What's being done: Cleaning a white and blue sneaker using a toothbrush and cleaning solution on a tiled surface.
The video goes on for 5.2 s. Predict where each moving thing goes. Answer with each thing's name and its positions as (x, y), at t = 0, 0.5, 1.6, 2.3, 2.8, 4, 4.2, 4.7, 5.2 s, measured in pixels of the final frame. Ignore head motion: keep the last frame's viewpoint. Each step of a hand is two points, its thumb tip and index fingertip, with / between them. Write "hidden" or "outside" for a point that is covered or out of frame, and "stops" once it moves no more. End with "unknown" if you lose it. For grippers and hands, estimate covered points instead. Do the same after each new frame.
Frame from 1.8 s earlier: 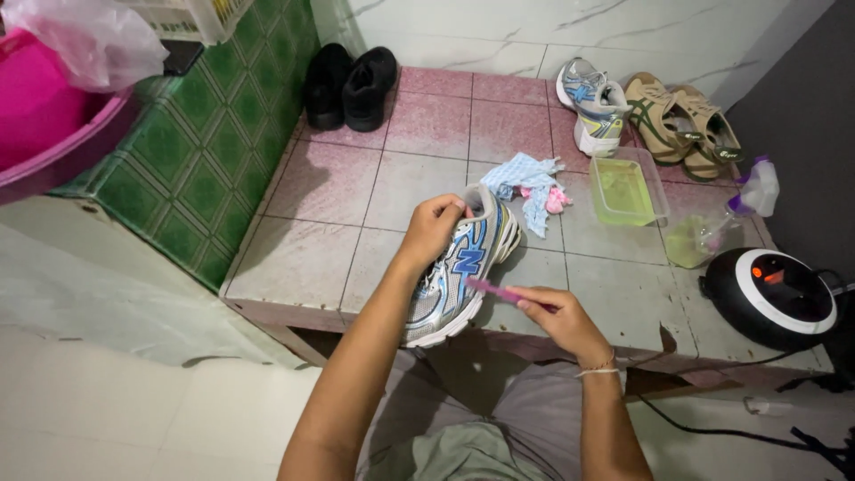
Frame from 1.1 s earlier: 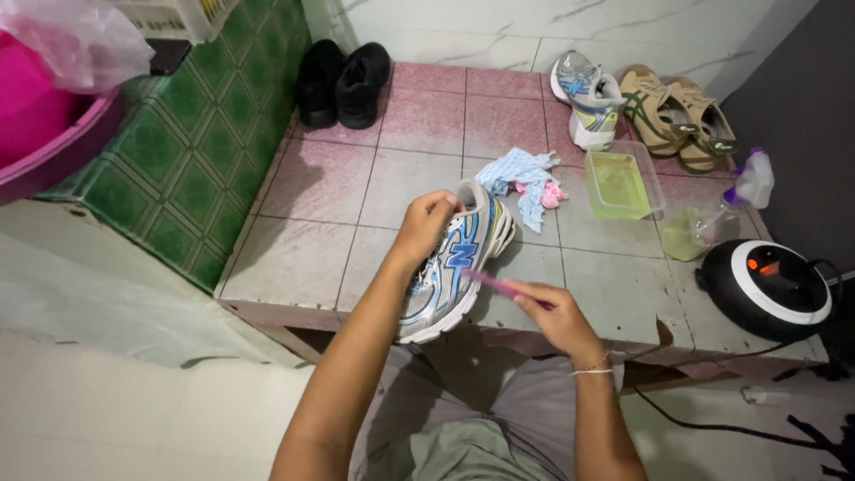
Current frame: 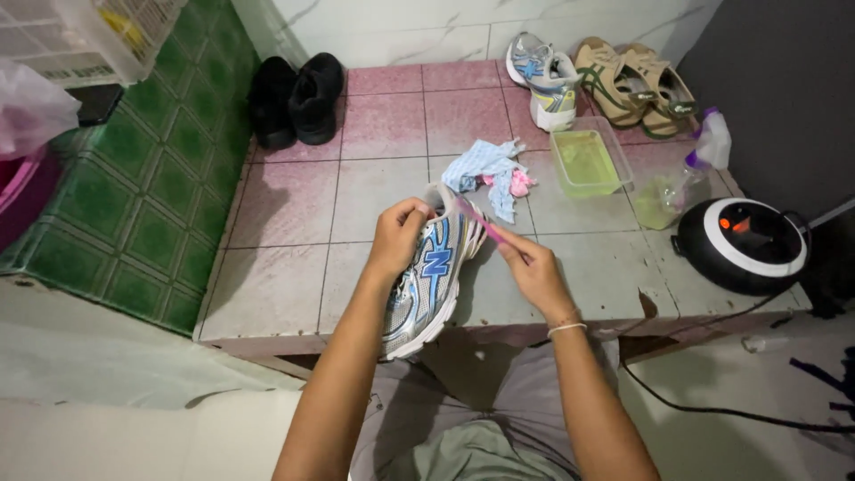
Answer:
white and blue sneaker: (427, 271) (430, 271) (427, 269) (426, 268) (425, 267) (462, 264) (456, 269) (450, 270) (448, 268)
pink toothbrush: (490, 231) (480, 252) (480, 271) (482, 273) (487, 264) (567, 208) (605, 192) (598, 204) (601, 180)
left hand: (426, 208)/(437, 217) (424, 207)/(436, 215) (421, 209)/(431, 215) (420, 210)/(432, 216) (418, 209)/(430, 215) (477, 290)/(474, 295) (468, 310)/(474, 306) (457, 318)/(471, 313) (453, 309)/(467, 305)
right hand: (501, 246)/(493, 227) (491, 262)/(483, 244) (486, 281)/(478, 269) (488, 281)/(480, 270) (495, 276)/(486, 262) (570, 243)/(572, 215) (609, 215)/(608, 190) (597, 237)/(602, 209) (610, 201)/(606, 181)

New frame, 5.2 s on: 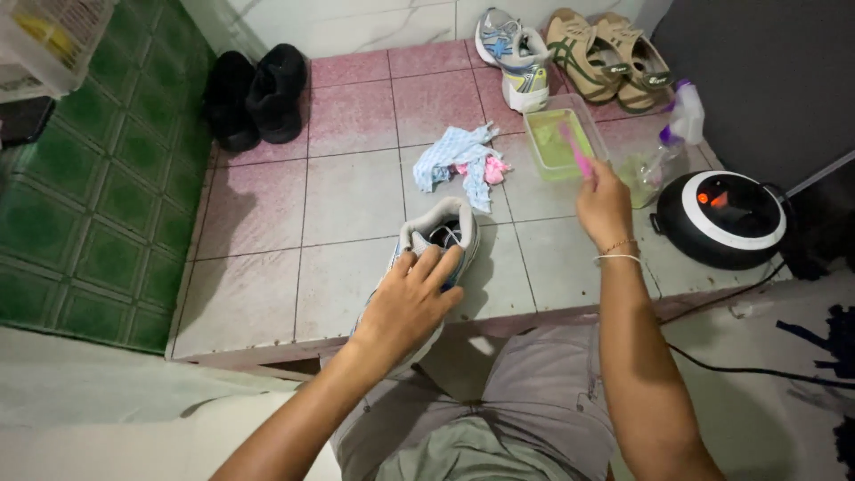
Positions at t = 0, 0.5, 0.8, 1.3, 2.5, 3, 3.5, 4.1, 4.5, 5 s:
white and blue sneaker: (426, 261) (428, 273) (412, 281) (413, 258) (418, 264) stops
pink toothbrush: (580, 158) (548, 208) (477, 292) (465, 287) (443, 310) (413, 322) (425, 313) (442, 312) (464, 282) (462, 290)
left hand: (434, 302)/(448, 297) (439, 341)/(412, 284) (412, 359)/(354, 306) (391, 331)/(344, 268) (398, 344)/(353, 272) (394, 334)/(360, 279) (389, 331)/(366, 286) (371, 314)/(364, 289) (368, 310)/(358, 288) (362, 305)/(364, 304)
right hand: (590, 178)/(584, 158) (556, 234)/(556, 210) (498, 308)/(501, 323) (490, 307)/(478, 301) (460, 329)/(452, 330) (435, 344)/(417, 318) (451, 339)/(437, 312) (469, 328)/(452, 306) (484, 310)/(477, 283) (483, 311)/(471, 287)

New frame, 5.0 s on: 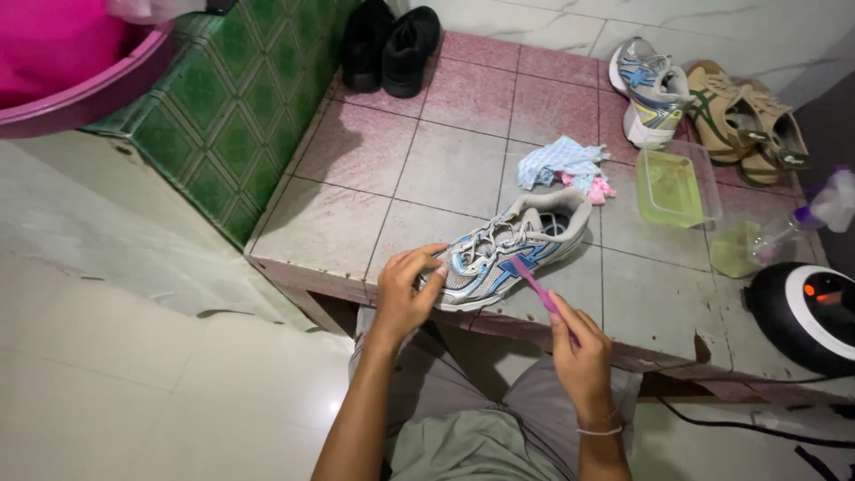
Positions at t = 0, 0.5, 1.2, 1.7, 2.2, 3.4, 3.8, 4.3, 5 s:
white and blue sneaker: (510, 251) (506, 254) (507, 253) (508, 254) (507, 253) (509, 247) (509, 243) (507, 225) (510, 235)
pink toothbrush: (540, 291) (654, 266) (705, 224) (499, 309) (637, 294) (615, 266) (584, 266) (594, 250) (560, 259)
left hand: (444, 271)/(444, 270) (443, 269)/(443, 260) (473, 312)/(442, 245) (464, 310)/(446, 245) (462, 299)/(448, 248) (460, 299)/(455, 242) (438, 238)/(445, 225) (461, 250)/(402, 210) (454, 262)/(424, 222)
right hand: (553, 318)/(550, 292) (645, 296)/(657, 276) (695, 245)/(713, 216) (528, 338)/(515, 308) (630, 319)/(643, 292) (621, 288)/(626, 260) (589, 287)/(587, 264) (599, 273)/(599, 244) (579, 280)/(567, 267)

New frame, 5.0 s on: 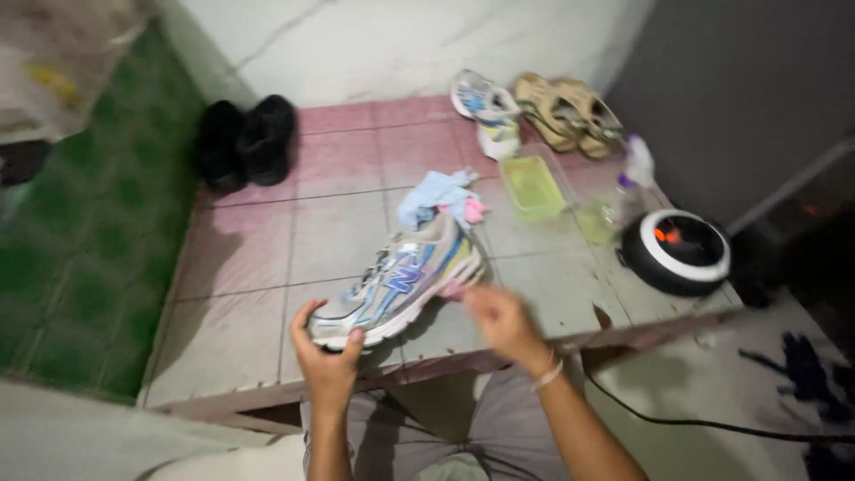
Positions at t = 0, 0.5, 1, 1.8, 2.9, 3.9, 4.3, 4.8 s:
pink toothbrush: (448, 290) (554, 202) (460, 304) (449, 304) (479, 279) (482, 276) (467, 282) (446, 300)
right hand: (470, 303)/(457, 295) (564, 220)/(554, 202) (479, 322)/(462, 303) (466, 325)/(446, 305) (491, 296)/(484, 275) (502, 298)/(485, 276) (478, 301)/(465, 280) (460, 317)/(445, 301)

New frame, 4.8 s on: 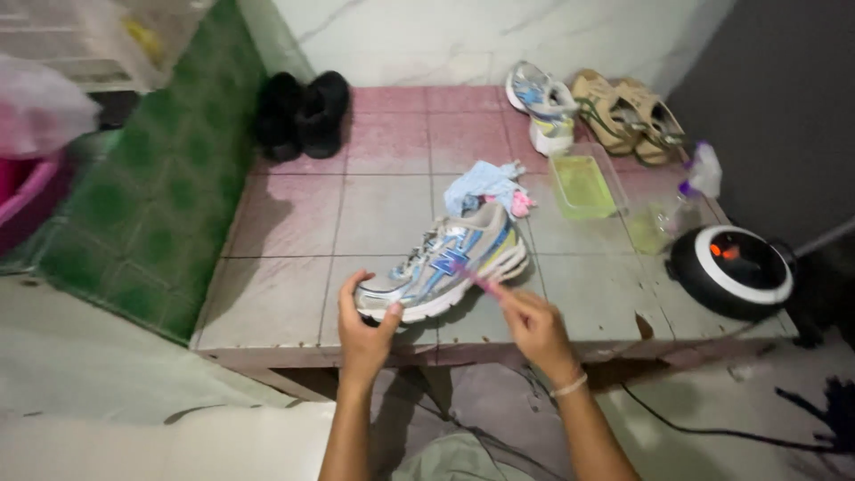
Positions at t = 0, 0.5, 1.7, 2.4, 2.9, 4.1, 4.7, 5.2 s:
pink toothbrush: (488, 285) (459, 317) (427, 325) (442, 309) (533, 281) (582, 239) (618, 224) (507, 281)
left hand: (401, 306)/(362, 272) (410, 321)/(367, 272) (420, 331)/(359, 270) stops
right hand: (500, 303)/(487, 285) (477, 335)/(462, 307) (472, 344)/(438, 319) (481, 327)/(453, 304) (544, 305)/(539, 283) (586, 257)/(578, 224) (617, 248)/(623, 221) (523, 309)/(512, 282)

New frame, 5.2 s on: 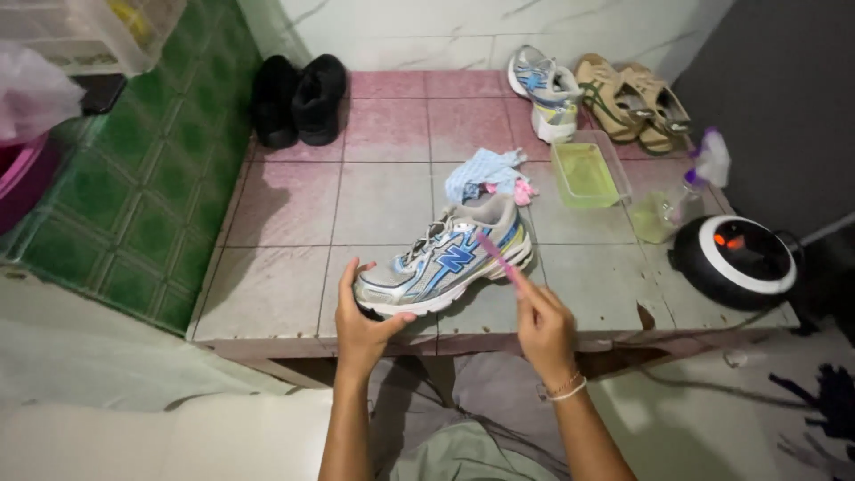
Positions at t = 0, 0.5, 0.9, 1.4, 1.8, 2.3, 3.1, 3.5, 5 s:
white and blue sneaker: (446, 259) (444, 260) (443, 258) (448, 263) (452, 267) (459, 273) (465, 272) (466, 270) (459, 246)
pink toothbrush: (506, 270) (528, 257) (521, 263) (480, 285) (458, 292) (440, 311) (424, 317) (431, 297) (610, 198)
left hand: (420, 319)/(355, 261) (418, 318)/(353, 260) (418, 318)/(354, 260) (418, 321)/(362, 260) (421, 326)/(364, 262) (427, 334)/(363, 263) (430, 333)/(375, 264) (431, 338)/(381, 266) (472, 290)/(452, 261)
right hand: (523, 298)/(512, 271) (535, 282)/(528, 260) (531, 281)/(522, 262) (499, 309)/(479, 287) (480, 315)/(464, 285) (463, 330)/(440, 304) (446, 339)/(424, 311) (455, 323)/(434, 297) (613, 225)/(616, 195)

